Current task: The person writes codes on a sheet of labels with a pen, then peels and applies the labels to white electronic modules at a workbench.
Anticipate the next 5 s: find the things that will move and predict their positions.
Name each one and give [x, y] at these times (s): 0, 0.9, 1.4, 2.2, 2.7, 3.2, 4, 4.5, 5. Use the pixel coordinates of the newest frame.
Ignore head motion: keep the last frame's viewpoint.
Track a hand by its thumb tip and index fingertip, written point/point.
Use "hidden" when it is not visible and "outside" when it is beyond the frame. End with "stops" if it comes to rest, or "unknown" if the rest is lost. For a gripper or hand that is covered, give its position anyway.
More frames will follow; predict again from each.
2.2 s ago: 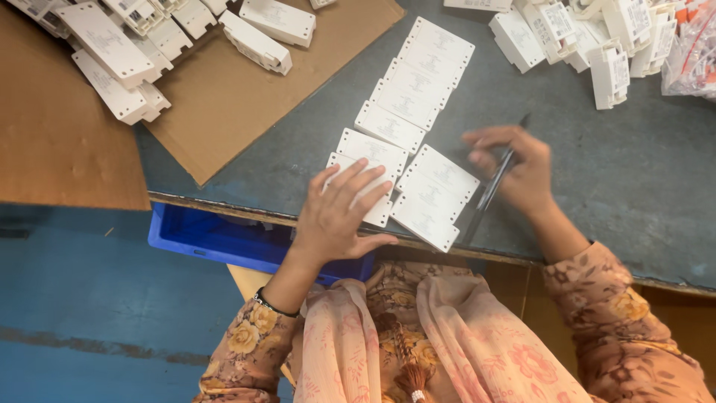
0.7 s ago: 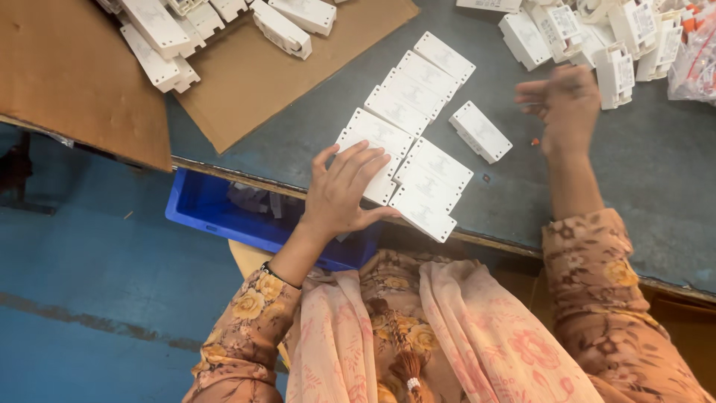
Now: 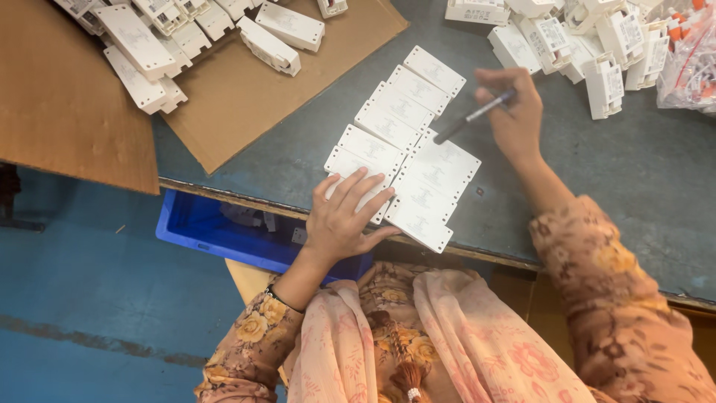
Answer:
black marker pen: [474, 115] [491, 146] [509, 147] [522, 138] [487, 101] [477, 81] [471, 73] [499, 159] [475, 227]
white electronic module: [358, 199] [358, 199] [358, 199] [358, 199] [358, 199] [349, 183] stops
white electronic module: [434, 71] [468, 119] [466, 136] [467, 139] [459, 124] stops
white electronic module: [449, 153] [449, 153] [449, 153] [449, 153] [446, 138] [448, 142] stops
white electronic module: [424, 198] [424, 198] [424, 198] [424, 198] [419, 189] stops
left hand: [400, 227]/[390, 189] [398, 229]/[385, 189] [398, 229]/[385, 192] [423, 262]/[426, 229] [419, 238]/[424, 210] [304, 175]/[283, 141] [374, 200]/[334, 153] [353, 196]/[315, 144] [394, 227]/[381, 216]
right hand: [477, 91]/[487, 80] [483, 132]/[492, 123] [500, 133]/[502, 127] [494, 110]/[481, 101] [463, 87]/[441, 79] [449, 73]/[422, 64] [445, 72]/[442, 56] [476, 132]/[486, 103] [444, 214]/[463, 183]

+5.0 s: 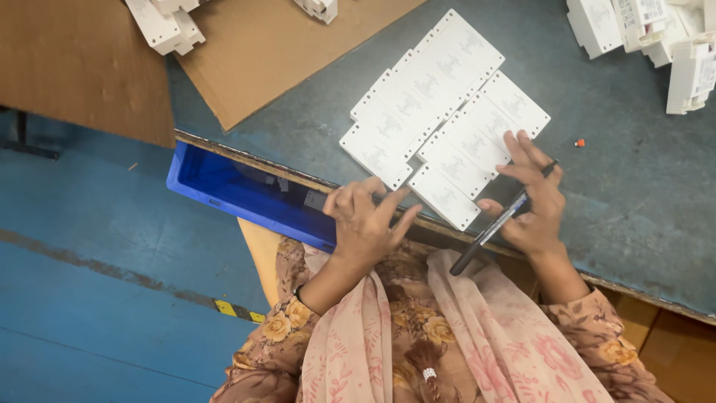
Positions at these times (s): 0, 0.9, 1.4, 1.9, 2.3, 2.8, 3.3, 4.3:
black marker pen: [503, 218] [493, 226] [443, 218] [604, 199] [499, 151] [500, 181] [496, 195] [501, 120]
white electronic module: [376, 157] [368, 159] [368, 164] [373, 158] [381, 160] [389, 163] stops
left hand: [416, 206]/[404, 194] [230, 214]/[225, 209] [350, 75]/[381, 57] [346, 124]/[342, 88] [375, 174]/[353, 152] [398, 184]/[384, 166] [393, 183]/[382, 169] [282, 183]/[275, 160]
right hand: [472, 200]/[499, 170] [466, 210]/[495, 170] [418, 206]/[452, 168] [558, 169]/[523, 127] [407, 147]/[414, 141] [407, 168]/[417, 170] [403, 178]/[414, 178] [417, 124]/[434, 127]

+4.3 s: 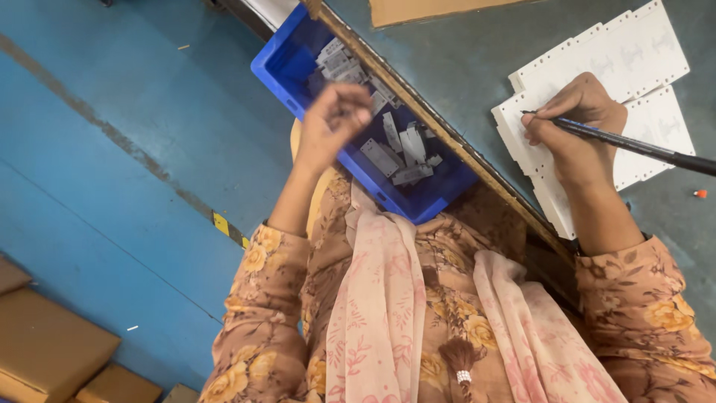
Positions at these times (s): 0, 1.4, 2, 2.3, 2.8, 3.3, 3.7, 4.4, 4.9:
black marker pen: [626, 143] [604, 178] [594, 213] [595, 219] [595, 223] [599, 222] [600, 226] stops
left hand: [366, 119]/[365, 94] [403, 219]/[412, 211] [485, 162]/[484, 137] [486, 167]/[481, 144] stops
right hand: [528, 116]/[547, 125] [512, 137]/[525, 135] [501, 160]/[515, 163] [498, 169]/[513, 170] [498, 168]/[514, 172] stops

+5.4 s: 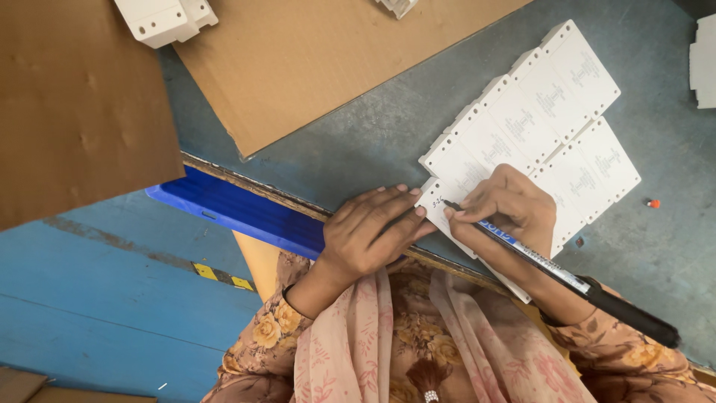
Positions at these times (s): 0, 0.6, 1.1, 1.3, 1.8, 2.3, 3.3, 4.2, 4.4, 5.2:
black marker pen: [560, 272] [567, 226] [562, 233] [566, 233] [566, 238] [570, 235] [572, 236] [583, 220] [582, 220] [597, 216]
left hand: [431, 221]/[417, 209] [457, 238]/[427, 162] [458, 235]/[426, 166] [459, 235]/[427, 168] [458, 235]/[426, 168] [458, 235]/[426, 168] [457, 235]/[425, 170] [471, 231]/[441, 144] stops
right hand: [449, 216]/[464, 222] [458, 179]/[471, 181] [451, 187]/[463, 188] [452, 189]/[464, 189] [451, 189]/[467, 193] [455, 187]/[468, 190] [457, 186]/[471, 189] [467, 171]/[480, 171] [468, 173]/[480, 173] [471, 166]/[487, 171]

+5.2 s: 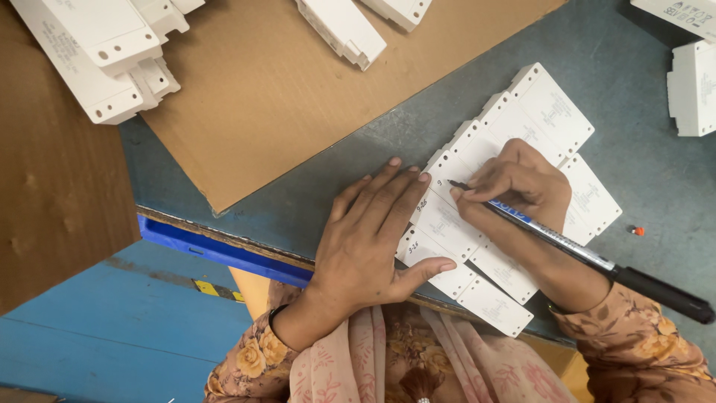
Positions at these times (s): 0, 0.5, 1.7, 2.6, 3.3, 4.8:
black marker pen: [580, 250] [569, 255] [572, 248] [584, 221] stops
left hand: [454, 265]/[420, 177] [453, 267]/[420, 179] [452, 263]/[418, 177] [470, 241]/[443, 149] stops
right hand: [453, 196]/[469, 201] [451, 201]/[466, 204] [455, 194]/[469, 199] [473, 171]/[485, 172] [472, 171]/[485, 175] [476, 162]/[491, 168]

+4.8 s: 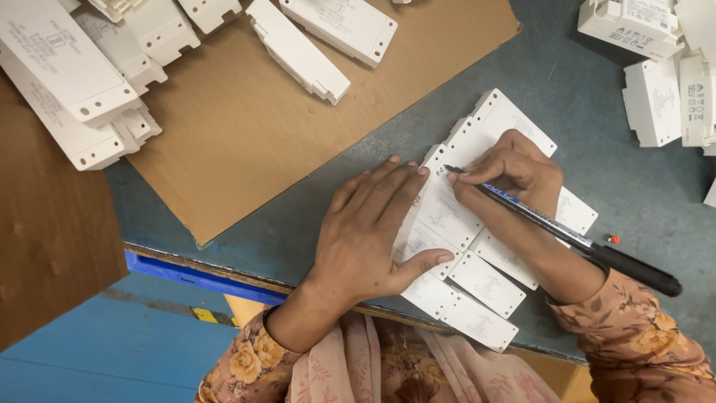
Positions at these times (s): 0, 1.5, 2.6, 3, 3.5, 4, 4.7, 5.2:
black marker pen: [563, 229] [582, 207] [592, 204] [586, 205] [588, 206] [587, 203] [617, 154] [604, 174]
left hand: [451, 257]/[418, 172] [475, 230]/[445, 139] [474, 230]/[442, 140] [476, 230]/[443, 138] [476, 229]/[444, 139] [476, 228]/[445, 137] [491, 202]/[465, 110] [489, 203]/[462, 118]
right hand: [454, 179]/[468, 184] [470, 163]/[485, 164] [473, 164]/[487, 167] [474, 159]/[488, 163] [475, 159]/[489, 164] [476, 157]/[489, 160] [498, 126]/[515, 129] [488, 136]/[502, 138]

